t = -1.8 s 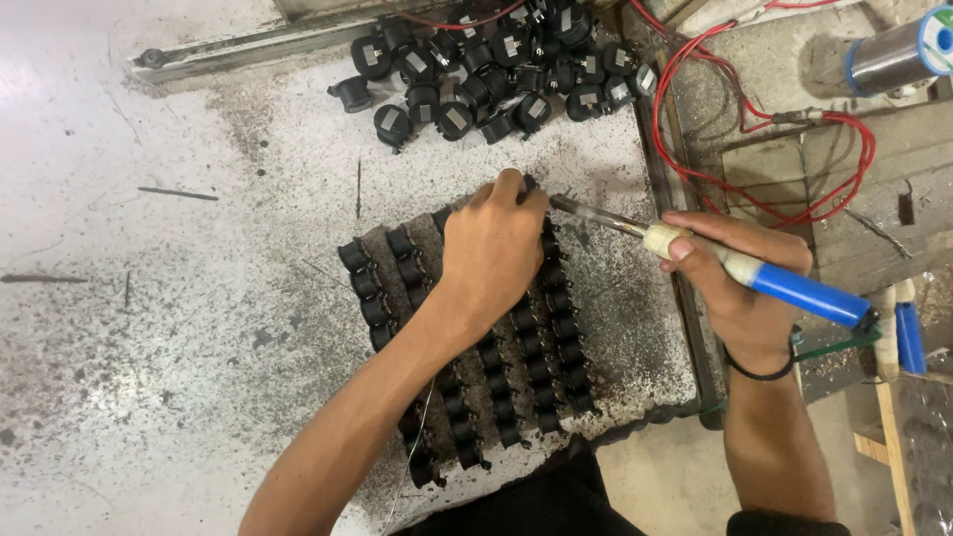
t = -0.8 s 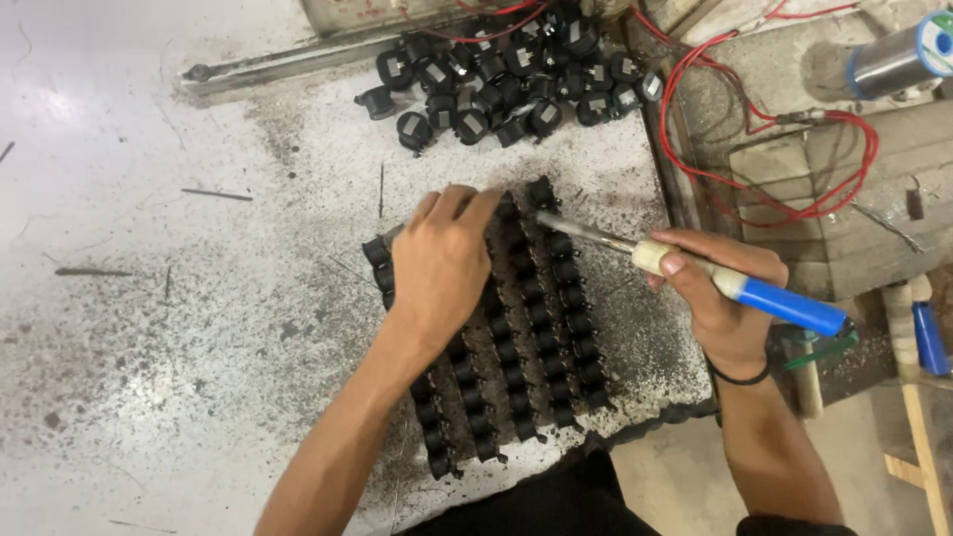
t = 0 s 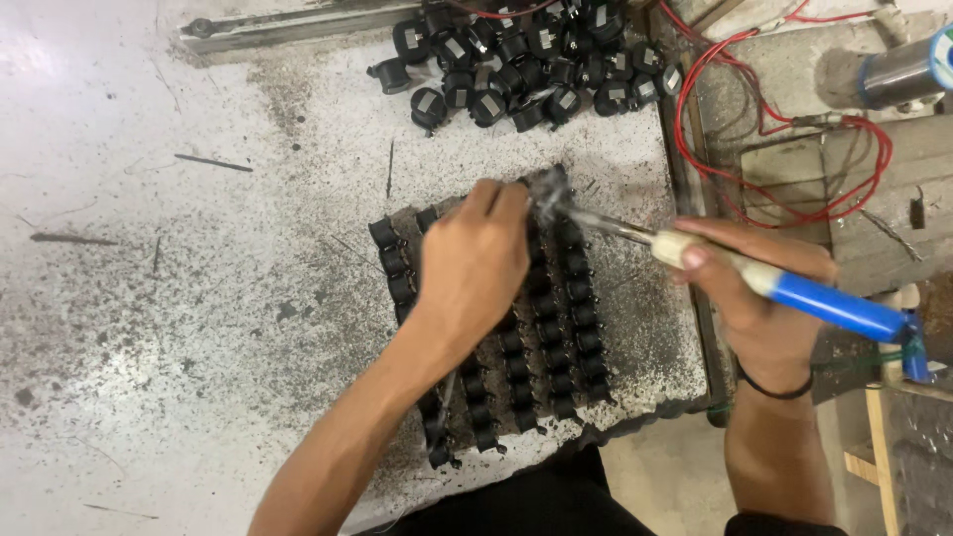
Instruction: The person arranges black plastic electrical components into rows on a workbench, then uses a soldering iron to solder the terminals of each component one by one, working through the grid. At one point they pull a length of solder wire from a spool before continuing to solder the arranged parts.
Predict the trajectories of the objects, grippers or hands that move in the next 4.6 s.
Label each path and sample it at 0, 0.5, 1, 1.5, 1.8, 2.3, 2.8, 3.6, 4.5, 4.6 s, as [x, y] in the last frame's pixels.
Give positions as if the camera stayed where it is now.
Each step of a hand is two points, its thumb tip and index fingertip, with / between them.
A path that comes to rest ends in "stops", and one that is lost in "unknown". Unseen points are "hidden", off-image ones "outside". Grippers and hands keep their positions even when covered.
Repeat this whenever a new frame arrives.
soldering iron with blue and cream handle: [730, 268] [706, 304] [717, 304] [711, 342] [709, 349] [707, 340] [715, 349] [713, 378] [745, 363] [744, 365]
length of thin silver solder wire: [532, 199] [539, 235] [542, 233] [543, 261] [549, 256] [551, 253] [524, 252] [553, 283] [549, 289] [539, 300]
left hand: [504, 211]/[517, 189] [509, 254]/[524, 233] [517, 241]/[524, 224] [518, 275]/[526, 260] [528, 285]/[535, 265] [523, 281]/[534, 261] [496, 289]/[506, 264] [523, 313]/[534, 292] [530, 303]/[528, 294] [521, 324]/[527, 305]
right hand: [690, 246]/[686, 220] [684, 289]/[679, 265] [676, 290]/[675, 261] [690, 325]/[680, 300] [664, 327]/[675, 293] [667, 317]/[672, 287] [700, 334]/[687, 302] [670, 352]/[678, 319] [709, 347]/[706, 318] [728, 357]/[712, 330]

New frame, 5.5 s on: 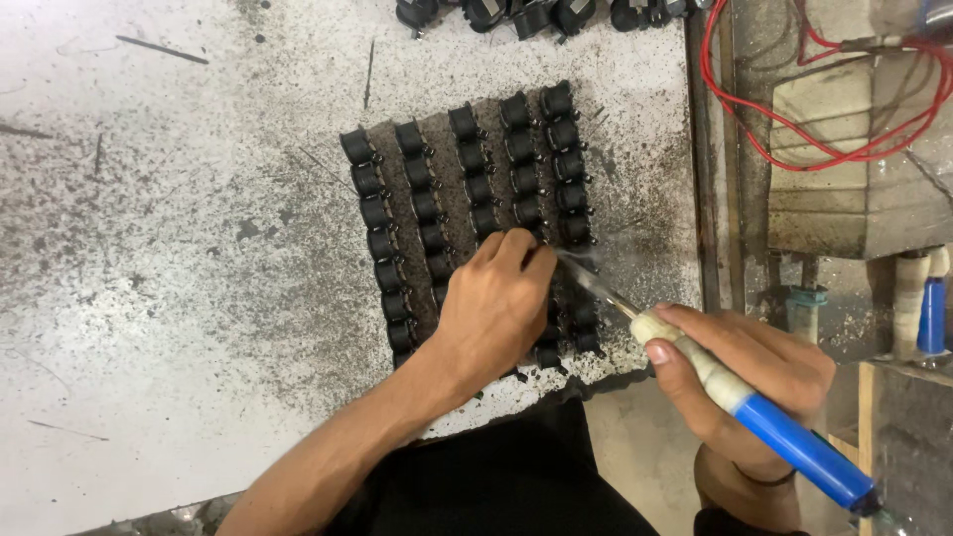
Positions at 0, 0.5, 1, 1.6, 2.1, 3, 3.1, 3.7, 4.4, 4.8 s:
soldering iron with blue and cream handle: [710, 375] [719, 391] [713, 419] [725, 427] [705, 449] [717, 468] [716, 467] [699, 477] [718, 502] [697, 508]
length of thin silver solder wire: [549, 247] [543, 285] [559, 276] [550, 317] [556, 301] [559, 342] [559, 341] [560, 335] [556, 369] [566, 365]
left hand: [527, 285]/[546, 254] [507, 321]/[530, 281] [524, 317]/[547, 284] [512, 350]/[534, 308] [535, 349]/[550, 311] [531, 372]/[546, 341] [527, 372]/[542, 341] [543, 363]/[556, 338] [531, 399]/[545, 371] [549, 391]/[557, 373]
right hand: [661, 341]/[676, 303] [708, 381]/[706, 350] [657, 393]/[673, 365] [710, 420]/[710, 386] [649, 425]/[651, 425] [688, 441]/[700, 409] [683, 445]/[698, 412] [672, 447]/[686, 417] [697, 485]/[703, 446] [660, 485]/[665, 492]

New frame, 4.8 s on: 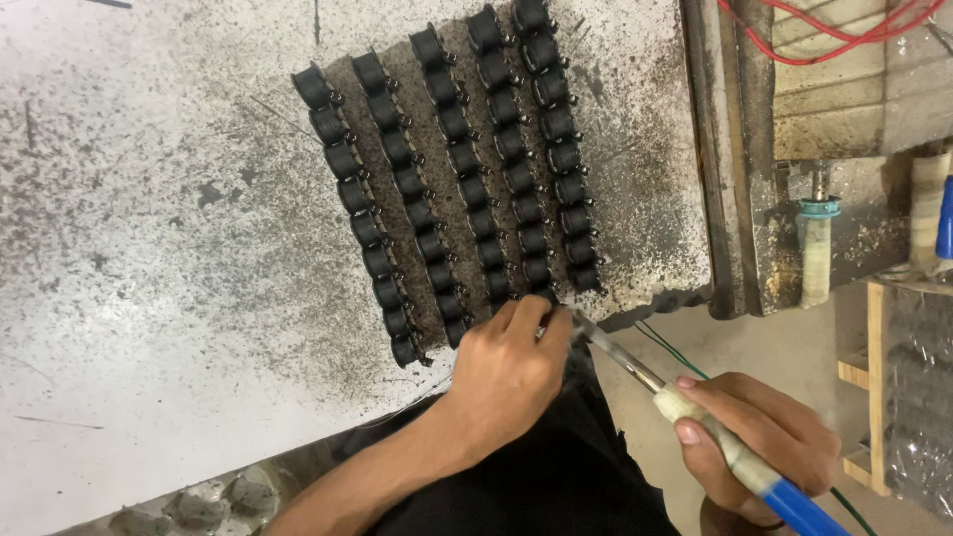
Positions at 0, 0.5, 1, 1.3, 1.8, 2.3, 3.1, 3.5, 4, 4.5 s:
soldering iron with blue and cream handle: [712, 436] [701, 441] [692, 443] [695, 440] [715, 438] [700, 408] [706, 378] [708, 380] [668, 400] [703, 338]
length of thin silver solder wire: [567, 310] [501, 326] [525, 324] [525, 320] [520, 322] [523, 301] [511, 269] [516, 270] [527, 259] [507, 239]
left hand: [552, 339]/[559, 318] [485, 347]/[495, 323] [511, 358]/[516, 331] [513, 351]/[516, 326] [515, 339]/[512, 320] [496, 332]/[507, 299] [467, 315]/[487, 259] [485, 313]/[500, 270] [504, 308]/[514, 269] [477, 280]/[490, 233]
right hand: [673, 417]/[678, 424] [683, 429]/[683, 389] [674, 427]/[680, 387] [670, 423]/[679, 384] [679, 420]/[674, 383] [686, 396]/[683, 362] [703, 368]/[696, 338] [694, 367]/[695, 330] [630, 362]/[646, 331] [694, 326]/[687, 296]

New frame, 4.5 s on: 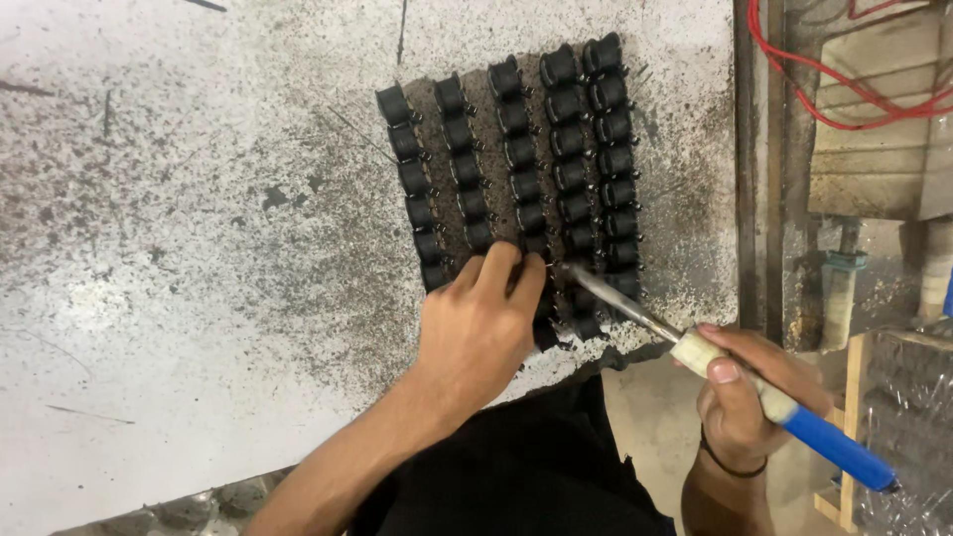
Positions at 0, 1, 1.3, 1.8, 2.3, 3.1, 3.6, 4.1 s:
soldering iron with blue and cream handle: [730, 375] [755, 371] [737, 391] [734, 346] [736, 348] [737, 305] [731, 311] [751, 276]
length of thin silver solder wire: [549, 264] [551, 266] [548, 290] [551, 234] [548, 239] [547, 202] [550, 207] [562, 181]
left hand: [515, 301]/[534, 256] [514, 300]/[537, 264] [523, 328]/[537, 275] [517, 272]/[531, 229] [522, 286]/[534, 240] [509, 263]/[523, 214] [520, 264]/[533, 218] [522, 226]/[538, 188]
right hand: [723, 363]/[714, 332] [722, 347]/[722, 316] [726, 388]/[727, 344] [721, 331]/[717, 301] [698, 319]/[709, 290] [730, 289]/[720, 265] [693, 283]/[702, 251] [735, 253]/[719, 231]

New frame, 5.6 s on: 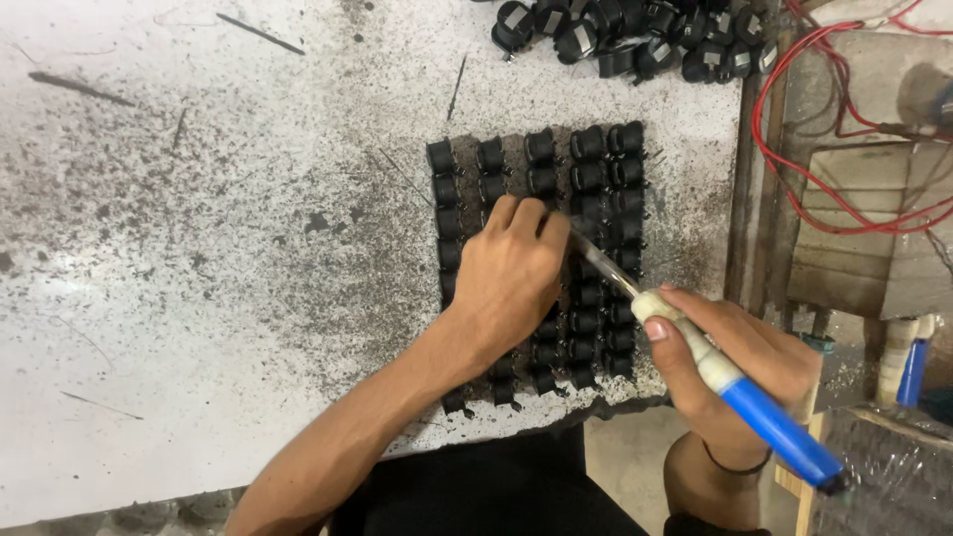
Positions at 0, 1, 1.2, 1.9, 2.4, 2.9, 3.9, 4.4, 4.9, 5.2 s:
soldering iron with blue and cream handle: [698, 351] [718, 303] [716, 293] [731, 256] [731, 250] [731, 247] [681, 258] [678, 255] stops
length of thin silver solder wire: [567, 217] [570, 192] [565, 187] [567, 160] [567, 159] [573, 147] [506, 160] [516, 159] [522, 160] [528, 157]
left hand: [534, 265]/[551, 224] [537, 230]/[550, 190] [539, 224]/[555, 187] [536, 200]/[547, 171] [532, 202]/[545, 172] [544, 193]/[554, 155] [469, 179]/[487, 154] [491, 196]/[499, 171] [495, 194]/[504, 171] [502, 191]/[510, 160]
right hand: [659, 321]/[679, 292] [676, 274]/[695, 244] [677, 275]/[695, 244] [714, 234]/[707, 216] [703, 227]/[703, 209] [694, 218]/[700, 191] [664, 245]/[662, 215] [650, 236]/[658, 207] [644, 231]/[653, 198] [642, 230]/[649, 196]

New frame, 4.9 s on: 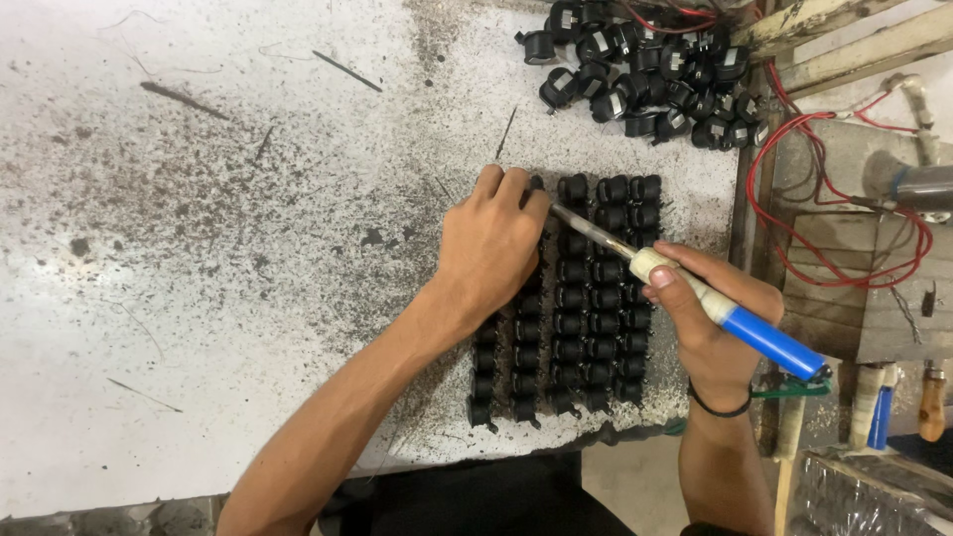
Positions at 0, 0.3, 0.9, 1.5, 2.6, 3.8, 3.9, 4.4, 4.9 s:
soldering iron with blue and cream handle: [686, 287] [688, 288] [693, 326] [687, 326] [675, 364] [688, 371] [685, 373] [685, 364] [686, 401]
length of thin silver solder wire: [548, 199] [553, 197] [545, 233] [549, 228] [544, 258] [365, 419] [362, 426] [542, 260] [538, 292]
left hand: [520, 227]/[531, 207] [526, 225]/[537, 198] [513, 263]/[527, 232] [528, 255]/[538, 229] [518, 292]/[530, 263] [522, 240]/[528, 189] [508, 232]/[518, 217] [511, 279]/[529, 253] [506, 312]/[523, 286]
right hand: [658, 269]/[667, 242] [657, 268]/[663, 240] [678, 310]/[674, 291] [655, 303]/[666, 276] [638, 337]/[653, 309] [678, 360]/[673, 334] [675, 356]/[669, 332] [666, 346]/[669, 318] [669, 379]/[667, 357]

